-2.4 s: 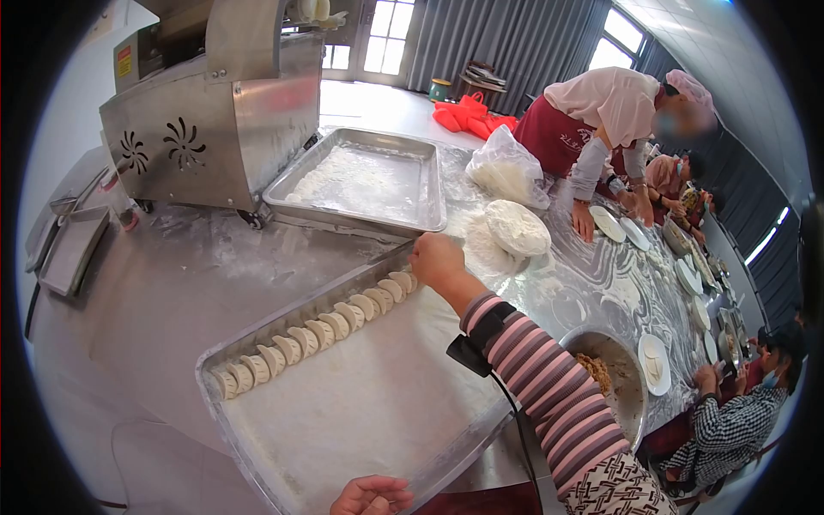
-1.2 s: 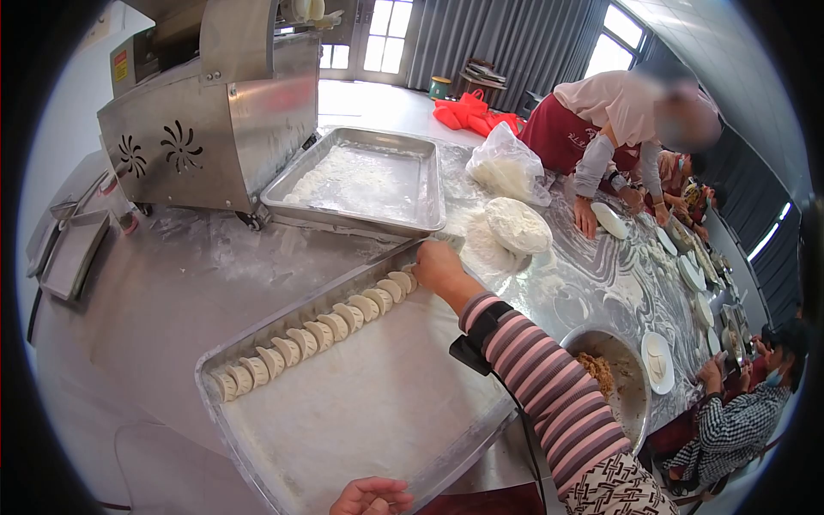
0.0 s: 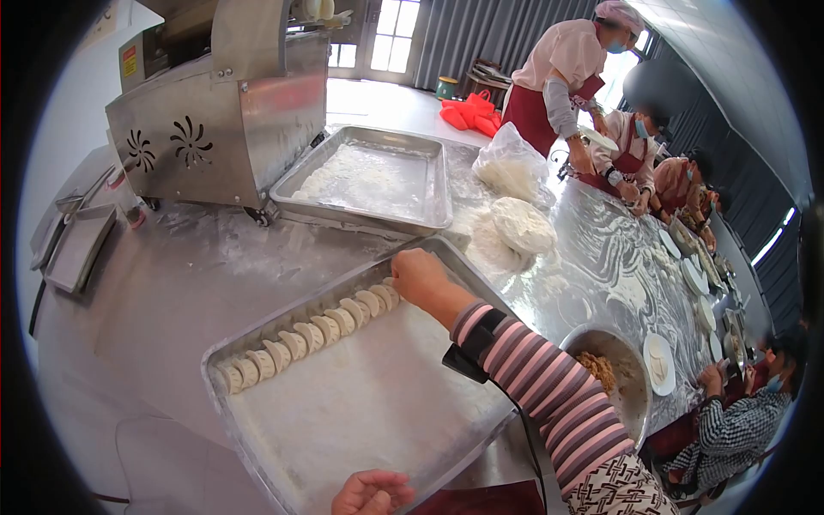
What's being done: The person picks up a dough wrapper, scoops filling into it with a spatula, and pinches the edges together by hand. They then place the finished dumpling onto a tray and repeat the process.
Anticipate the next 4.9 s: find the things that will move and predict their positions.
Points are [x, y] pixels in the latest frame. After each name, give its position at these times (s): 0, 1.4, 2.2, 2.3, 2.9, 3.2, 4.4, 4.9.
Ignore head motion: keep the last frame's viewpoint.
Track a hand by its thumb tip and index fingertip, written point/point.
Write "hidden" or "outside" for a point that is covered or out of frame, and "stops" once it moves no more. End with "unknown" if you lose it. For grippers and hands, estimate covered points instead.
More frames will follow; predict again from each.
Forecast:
pleated dumpling: [390, 283] [422, 270] stops
round dough wrapper: hidden [678, 370] [675, 365] [675, 373] [597, 445] [598, 445] [554, 471] [547, 478]
metal spatula: hidden [608, 460] [608, 460] [608, 460] [608, 460] [608, 460] [621, 422] [608, 421]
left hand: [387, 493]/[394, 476] [486, 479]/[482, 463] [535, 501]/[536, 489] [548, 502]/[549, 489] [607, 445]/[604, 438] [608, 438]/[602, 436] [568, 470]/[576, 459] [561, 469]/[563, 462]
right hand: [403, 275]/[400, 276] [670, 410]/[675, 405] [690, 359]/[682, 357] [689, 365]/[682, 365] [620, 436]/[614, 435] [620, 437]/[615, 437] [641, 421]/[638, 418] [628, 419]/[622, 419]

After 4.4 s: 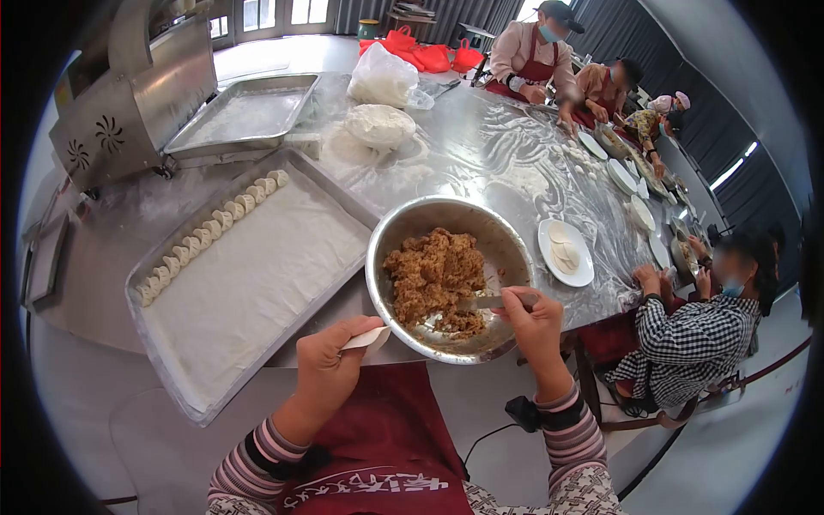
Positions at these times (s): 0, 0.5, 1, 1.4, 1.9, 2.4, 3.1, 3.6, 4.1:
round dough wrapper: [367, 340] [366, 349] [364, 343] [398, 330] [390, 333] [366, 342] [385, 342] [390, 345] [389, 352]
metal spatula: [489, 303] [470, 300] [457, 307] [455, 336] [459, 325] [447, 330] [436, 333] [400, 357] [403, 372]
left hand: [367, 333]/[375, 320] [356, 330]/[370, 327] [352, 320]/[372, 317] [360, 299]/[402, 299] [350, 306]/[394, 304] [329, 315]/[370, 315] [348, 315]/[389, 316] stops
right hand: [502, 297]/[501, 295] [481, 293]/[476, 294] [481, 291]/[473, 296] [485, 345]/[480, 336] [472, 363]/[475, 353] [461, 330]/[456, 323] [479, 348]/[472, 336] [428, 408]/[428, 398] [426, 429]/[425, 418]

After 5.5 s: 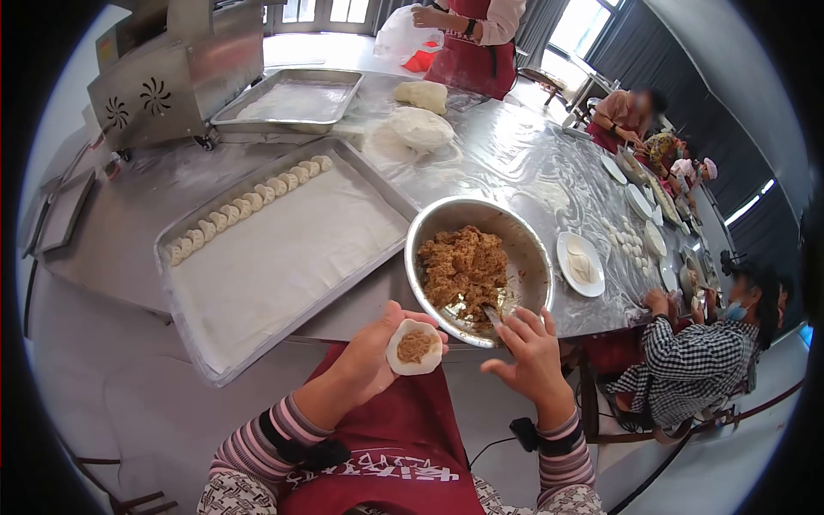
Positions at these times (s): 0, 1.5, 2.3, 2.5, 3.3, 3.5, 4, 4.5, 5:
round dough wrapper: [415, 348] [408, 368] [407, 366] [408, 371] [409, 366] [404, 356] [416, 366] [414, 360] [412, 358]
left hand: [392, 300]/[436, 323] [416, 375]/[421, 348] [414, 371]/[416, 350] [415, 377]/[420, 356] [409, 370]/[421, 346] [408, 364]/[412, 339] [412, 370]/[418, 345] [407, 367]/[414, 340] [412, 374]/[413, 339]
right hand: [489, 353]/[500, 330] [426, 375]/[429, 359] [425, 368]/[428, 357] stops

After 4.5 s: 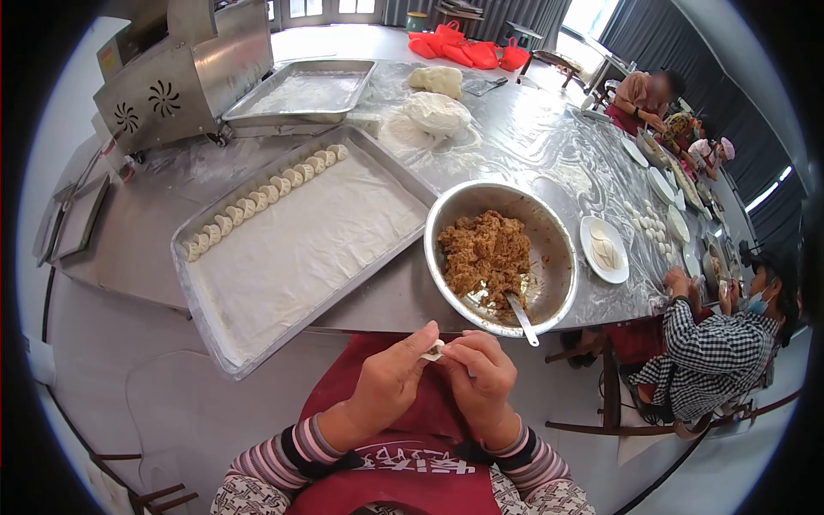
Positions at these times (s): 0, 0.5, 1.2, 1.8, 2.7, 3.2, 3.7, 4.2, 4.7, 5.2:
round dough wrapper: [434, 350] [432, 348] [435, 359] [433, 362] [403, 363] [398, 355] [406, 348] [409, 342] [412, 349] [401, 357]
left hand: [426, 358]/[434, 330] [432, 364]/[433, 328] [433, 370]/[448, 332] [434, 371]/[442, 328] [418, 367]/[420, 342] [414, 363]/[415, 326] [427, 357]/[428, 327] [423, 356]/[428, 322] [393, 340]/[431, 323] [370, 321]/[426, 331]
right hand: [442, 355]/[451, 346] [441, 356]/[450, 344] [441, 366]/[444, 359] [431, 369]/[433, 364] [394, 377]/[395, 357] [397, 372]/[397, 345] [409, 359]/[412, 332] [418, 344]/[420, 324] [421, 349]/[420, 332] [405, 360]/[398, 346]

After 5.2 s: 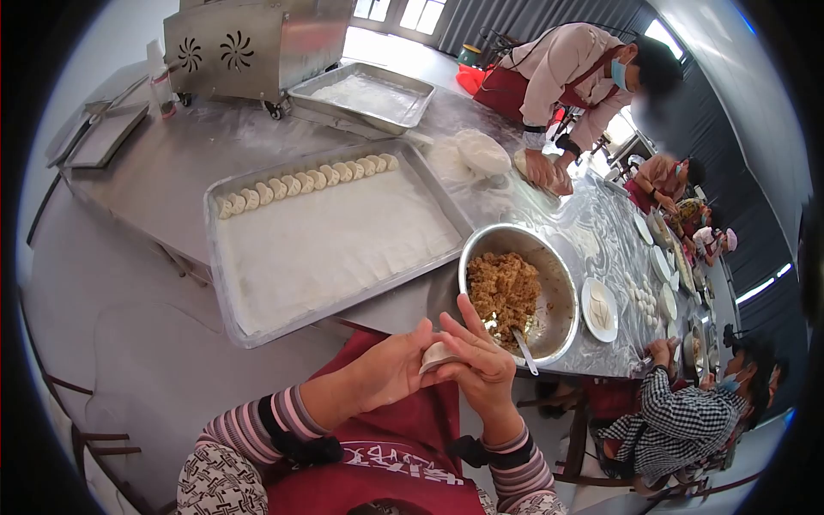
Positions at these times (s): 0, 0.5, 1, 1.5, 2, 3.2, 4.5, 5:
round dough wrapper: [438, 357] [399, 360] [361, 340] [322, 317] [401, 165] stops
left hand: [421, 318]/[462, 339] [391, 306]/[439, 332] [357, 291]/[413, 317] [301, 251]/[358, 272] [294, 283]/[308, 278] [296, 300]/[306, 285] [306, 301]/[306, 286] [413, 323]/[423, 307]
right hand: [438, 360]/[438, 346] [407, 364]/[399, 353] [379, 364]/[370, 353] [341, 322]/[320, 286] [393, 168]/[399, 167] [400, 156]/[412, 145] [596, 221]/[601, 219] [582, 382]/[584, 381]

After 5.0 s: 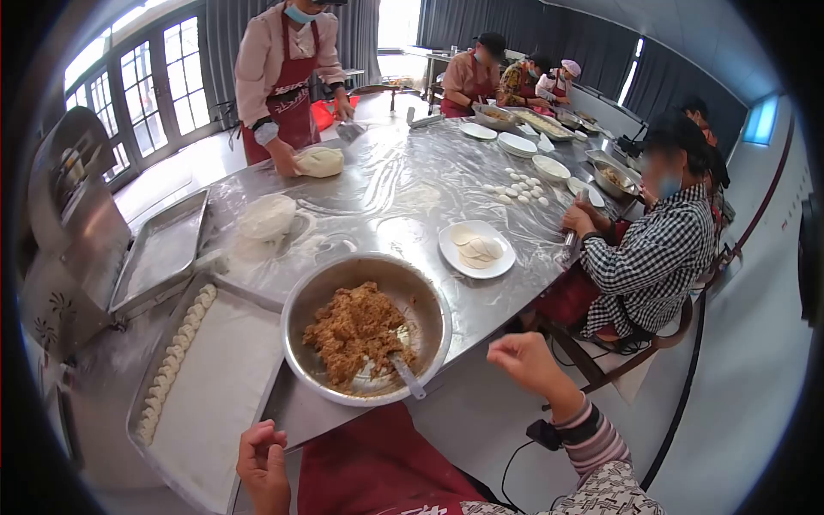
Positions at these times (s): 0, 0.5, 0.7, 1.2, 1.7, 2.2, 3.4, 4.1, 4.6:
metal spatula: [408, 377] [408, 377] [408, 377] [408, 377] [408, 377] [408, 377] [370, 369] [347, 394] [349, 407]
round dough wrapper: [479, 248] [467, 240] [462, 236] [456, 230] [394, 282] [266, 390] [269, 425] [301, 400] [297, 407]
left hand: [273, 447]/[268, 431] [305, 427]/[301, 411] [306, 423]/[305, 408] [314, 427]/[315, 411] [317, 336]/[338, 334] [277, 376]/[279, 371] [288, 415]/[294, 406] [283, 383]/[316, 365] [276, 388]/[316, 369]
right hand: [491, 353]/[494, 348] [467, 231]/[474, 227] [465, 230]/[466, 227] [463, 218]/[464, 219] [349, 340]/[346, 330] [412, 397]/[405, 375] [369, 367]/[367, 364] [378, 427]/[375, 413] [372, 451]/[365, 442]

